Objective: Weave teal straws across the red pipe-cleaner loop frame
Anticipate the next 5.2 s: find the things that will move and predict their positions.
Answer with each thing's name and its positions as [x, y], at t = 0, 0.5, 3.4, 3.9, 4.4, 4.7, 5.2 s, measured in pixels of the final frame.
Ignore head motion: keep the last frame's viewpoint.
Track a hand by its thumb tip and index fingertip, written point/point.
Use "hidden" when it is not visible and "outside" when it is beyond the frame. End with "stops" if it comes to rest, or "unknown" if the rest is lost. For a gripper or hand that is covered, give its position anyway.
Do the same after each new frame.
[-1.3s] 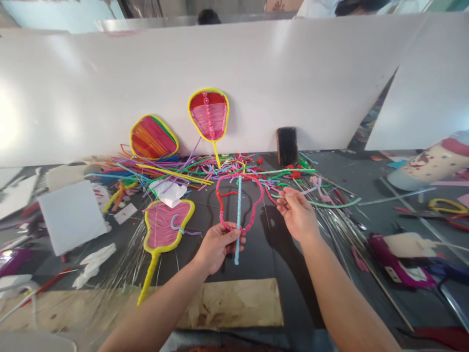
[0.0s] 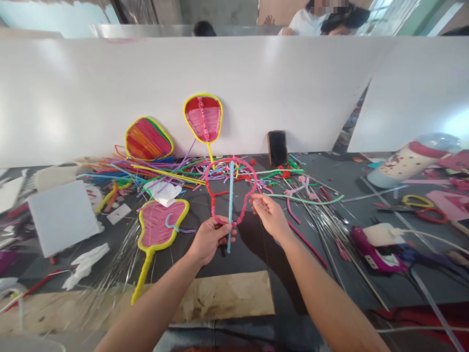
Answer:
red pipe-cleaner loop frame with teal stem: [232, 193] [224, 191] [236, 215] stops
long dark pink pipe cleaner: [300, 236] [300, 236] hidden [297, 228] [287, 239] [286, 239] [287, 252]
left hand: [234, 224]/[230, 224] [229, 221]/[226, 220] [122, 180]/[133, 175] [146, 191]/[153, 187] [176, 222]/[176, 217] [166, 220]/[170, 219] [139, 182]/[145, 178]
right hand: [254, 199]/[250, 197] [287, 216]/[284, 210] unknown

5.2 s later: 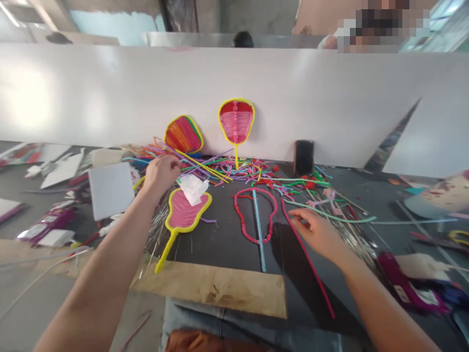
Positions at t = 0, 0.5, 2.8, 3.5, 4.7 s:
red pipe-cleaner loop frame with teal stem: [256, 214] [256, 214] [388, 216] [269, 192] [257, 190]
left hand: [176, 168]/[181, 166] [187, 179]/[190, 173] [333, 234]/[340, 218] [265, 221]/[265, 201] [260, 221]/[258, 220]
right hand: [294, 219]/[288, 215] [289, 227]/[283, 223] [379, 226]/[377, 249] [268, 198]/[270, 208] [274, 197]/[269, 197]

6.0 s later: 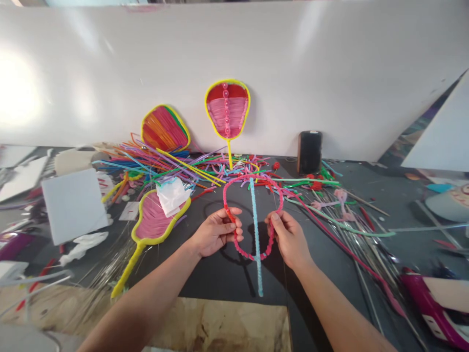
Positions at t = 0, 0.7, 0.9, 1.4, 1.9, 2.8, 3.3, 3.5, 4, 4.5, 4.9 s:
red pipe-cleaner loop frame with teal stem: [254, 217] [251, 240] [257, 254] [256, 267] [256, 268] [254, 221] [256, 213] [253, 211] stops
left hand: [237, 225]/[239, 212] [231, 208]/[237, 205] [240, 218]/[247, 214] [243, 222]/[248, 221] [242, 222]/[248, 221] [231, 217]/[237, 203] [246, 245]/[251, 216] [249, 250]/[254, 222] [252, 248]/[255, 228] [253, 247]/[256, 230] [253, 244]/[254, 228]
right hand: [272, 215]/[268, 221] [275, 212]/[270, 214] [275, 212]/[268, 215] [265, 223]/[259, 221] [261, 224]/[257, 224] [269, 218]/[266, 224] [272, 215]/[267, 218] [270, 216]/[265, 214] [276, 213]/[270, 211] [276, 211]/[272, 217] [279, 211]/[275, 218]

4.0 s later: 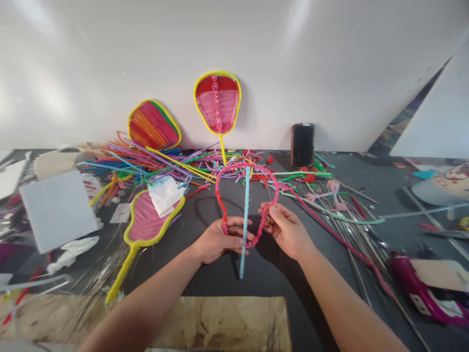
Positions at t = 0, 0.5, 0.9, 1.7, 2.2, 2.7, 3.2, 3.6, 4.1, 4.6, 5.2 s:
red pipe-cleaner loop frame with teal stem: [247, 203] [250, 205] [249, 204] [251, 225] [253, 230] stops
left hand: [248, 244]/[251, 223] [250, 243]/[252, 226] [250, 240]/[250, 224] [223, 203]/[230, 202] [229, 209]/[234, 207] [206, 200]/[213, 188] [197, 221]/[224, 212] [170, 177]/[175, 151] [162, 172]/[166, 170] [150, 158]/[152, 156] [126, 132]/[123, 118]
right hand: [271, 207]/[265, 206] [271, 206]/[267, 212] [273, 206]/[270, 213] [274, 205]/[269, 203] [290, 199]/[281, 199] [296, 216]/[296, 220] [289, 219]/[284, 218] [287, 218]/[282, 218] stops

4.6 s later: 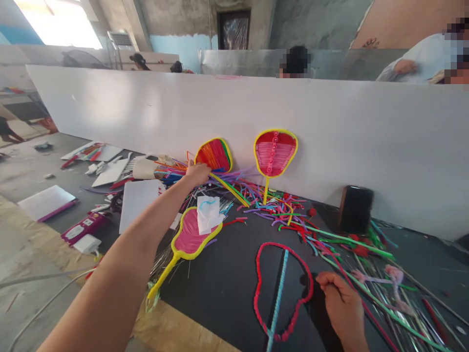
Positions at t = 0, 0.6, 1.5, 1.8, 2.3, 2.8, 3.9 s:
rainbow-striped fan with yellow rim: [214, 156] [215, 158] [212, 168] [209, 167] [209, 167] [205, 163] [166, 108]
left hand: [208, 178]/[209, 177] [199, 155]/[199, 145] [207, 159]/[206, 153] [229, 198]/[238, 186] [230, 179]/[235, 173] [196, 154]/[194, 157] [149, 123]/[153, 135]
right hand: [326, 284]/[319, 283] [326, 285]/[318, 284] [325, 282]/[319, 283] [325, 282]/[318, 283] [336, 285]/[328, 283] [254, 227]/[245, 230] [209, 177]/[210, 176]

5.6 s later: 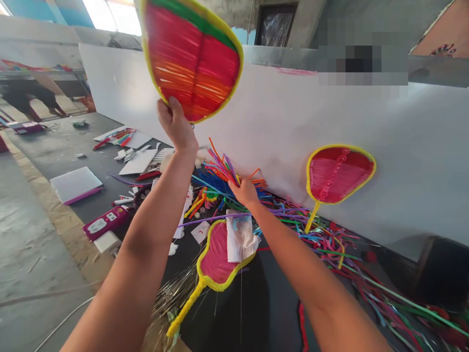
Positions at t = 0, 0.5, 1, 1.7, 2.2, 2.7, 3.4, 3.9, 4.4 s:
rainbow-striped fan with yellow rim: hidden [210, 85] [224, 86] [162, 46] [244, 172] [241, 181] stops
bunch of multicolored pipe cleaners: [242, 189] [329, 114] [267, 188] [250, 175] [396, 120] [277, 210] [292, 199] [321, 211] [449, 325]
long purple pipe cleaner: [213, 218] [213, 218] [213, 218] [213, 218] [213, 218] [213, 218] [246, 203] [233, 194] [218, 173]
right hand: [232, 181]/[234, 182] [328, 94]/[313, 109] [251, 181]/[256, 190] [236, 166]/[235, 170] [375, 111]/[362, 128] [270, 208]/[275, 207] [286, 198]/[287, 197] [318, 215]/[318, 210] [435, 315]/[456, 343]

